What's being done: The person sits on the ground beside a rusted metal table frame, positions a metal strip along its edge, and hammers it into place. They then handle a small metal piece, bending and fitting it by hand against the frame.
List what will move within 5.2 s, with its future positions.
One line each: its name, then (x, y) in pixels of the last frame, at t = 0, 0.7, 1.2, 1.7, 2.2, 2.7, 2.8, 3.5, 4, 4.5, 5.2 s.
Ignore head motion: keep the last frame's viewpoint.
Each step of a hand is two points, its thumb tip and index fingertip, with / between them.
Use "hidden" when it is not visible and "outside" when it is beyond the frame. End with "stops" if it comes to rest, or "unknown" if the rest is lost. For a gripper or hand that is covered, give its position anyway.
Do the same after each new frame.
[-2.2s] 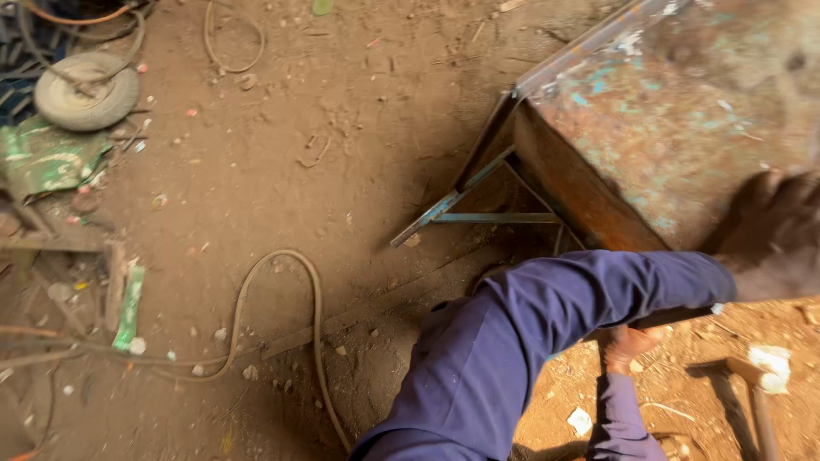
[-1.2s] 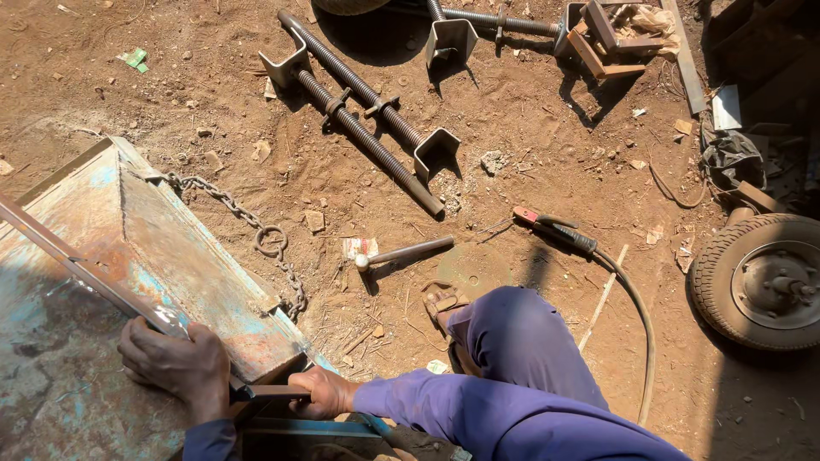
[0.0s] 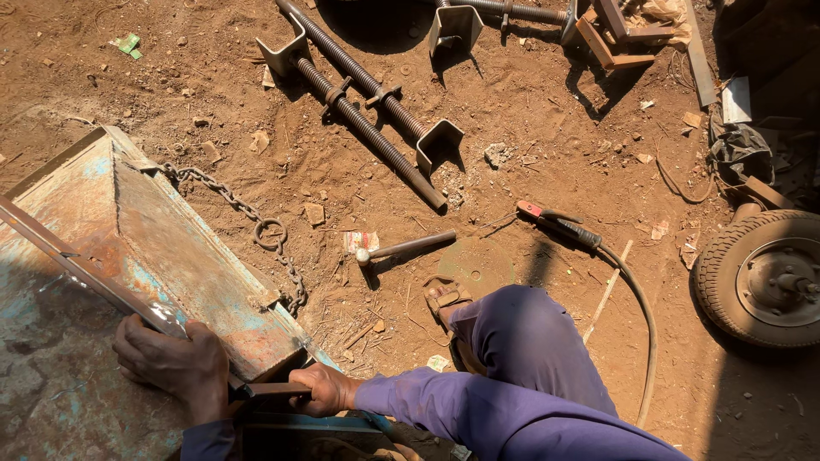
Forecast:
bent angle-iron strip: (238, 385) (240, 387) (238, 390) (264, 382) stops
left hand: (189, 327)/(140, 321) (189, 328)/(140, 321) (190, 328)/(141, 323) (198, 313)/(139, 311) (205, 301)/(142, 304) (205, 304)/(143, 305) (204, 305)/(143, 305) (201, 307)/(142, 305) (200, 310)/(141, 306) (200, 314)/(138, 310) (201, 316)/(135, 312)
right hand: (290, 404)/(297, 394) (288, 403)/(298, 394) (289, 404)/(297, 395) (299, 398)/(305, 389) stops

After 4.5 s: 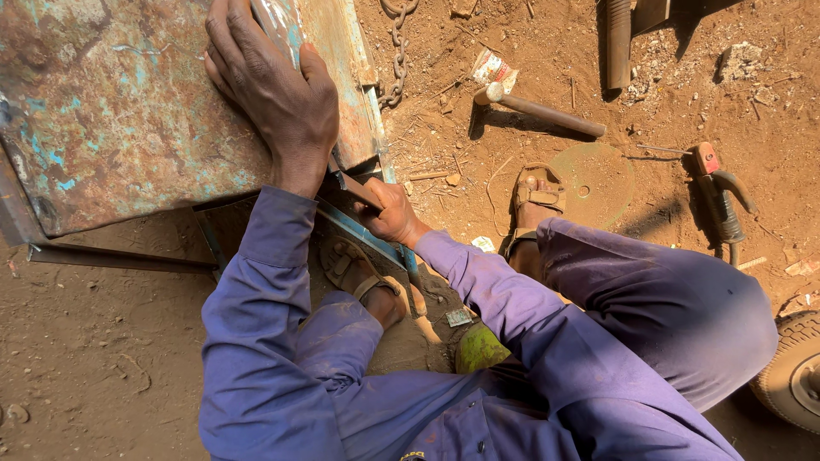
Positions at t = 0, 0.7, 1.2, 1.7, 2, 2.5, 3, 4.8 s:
bent angle-iron strip: (338, 174) (338, 173) (339, 175) (340, 173) (339, 172) (339, 172) (340, 172) (395, 110)
right hand: (356, 204)/(364, 199) (356, 204)/(364, 198) (357, 205)/(365, 199) (356, 203)/(364, 199) (356, 204)/(363, 199) (357, 203)/(364, 199) (357, 204)/(364, 198) (366, 179)/(382, 174)

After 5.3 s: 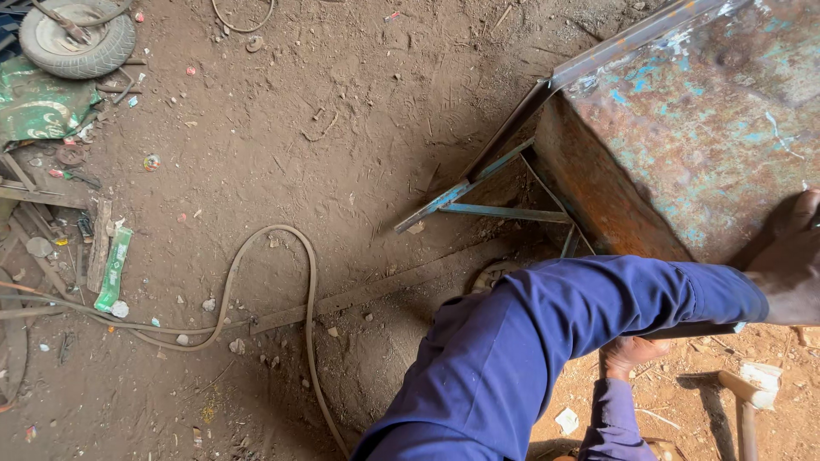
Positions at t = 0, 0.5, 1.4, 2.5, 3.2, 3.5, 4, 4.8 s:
bent angle-iron strip: (725, 328) (721, 329) (706, 329) (661, 290) (680, 284) (677, 277) (659, 267) (674, 292)
right hand: (630, 304)/(633, 316) (632, 306)/(635, 314) (620, 313)/(624, 317) (614, 298)/(623, 303) (611, 319)/(632, 318) (597, 324)/(619, 328) (568, 338)/(579, 343) (631, 367)/(632, 367)

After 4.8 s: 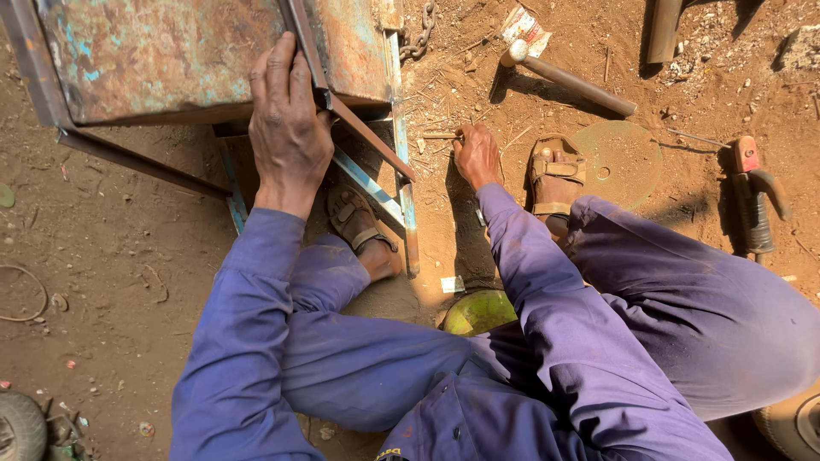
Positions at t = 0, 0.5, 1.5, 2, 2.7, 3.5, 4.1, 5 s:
short thin metal rod: (441, 136) (441, 132) (395, 40) (369, 10) (355, 35) outside (347, 44) (404, 13)
bent angle-iron strip: (329, 99) (327, 102) (331, 111) (331, 115) (332, 112) (328, 107) (326, 104) (335, 96)
left hand: (319, 96)/(300, 55) (333, 120)/(287, 66) (374, 131)/(362, 137) (376, 137)/(365, 145) (375, 136)/(364, 143) (375, 134)/(363, 141) (374, 134)/(362, 141) (388, 125)/(368, 127)
right hand: (455, 136)/(456, 135) (464, 130)/(459, 133) (416, 7)/(408, 7) outside (375, 4)/(370, 15) outside outside/(371, 15) outside/(435, 2)

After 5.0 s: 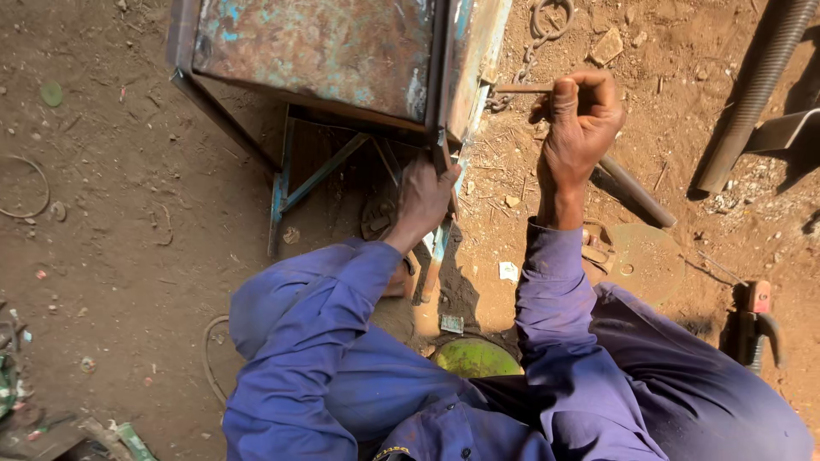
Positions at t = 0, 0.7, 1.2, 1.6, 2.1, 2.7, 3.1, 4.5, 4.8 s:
short thin metal rod: (525, 88) (429, 65) (420, 5) (423, 33) (418, 46) (411, 62) (412, 49) (414, 70) (411, 79)
left hand: (459, 167)/(438, 161) (499, 372)/(509, 347) (500, 391)/(514, 358) (505, 392)/(519, 356) (496, 385)/(514, 353) (492, 379)/(509, 343) (493, 381)/(513, 348) (500, 375)/(513, 349) (502, 371)/(522, 343)
right hand: (563, 86)/(554, 89) outside/(435, 18) outside outside/(429, 22) (403, 61)/(421, 71) (418, 23)/(423, 39) (414, 12)/(418, 32) (408, 69)/(427, 70) (414, 69)/(429, 78)

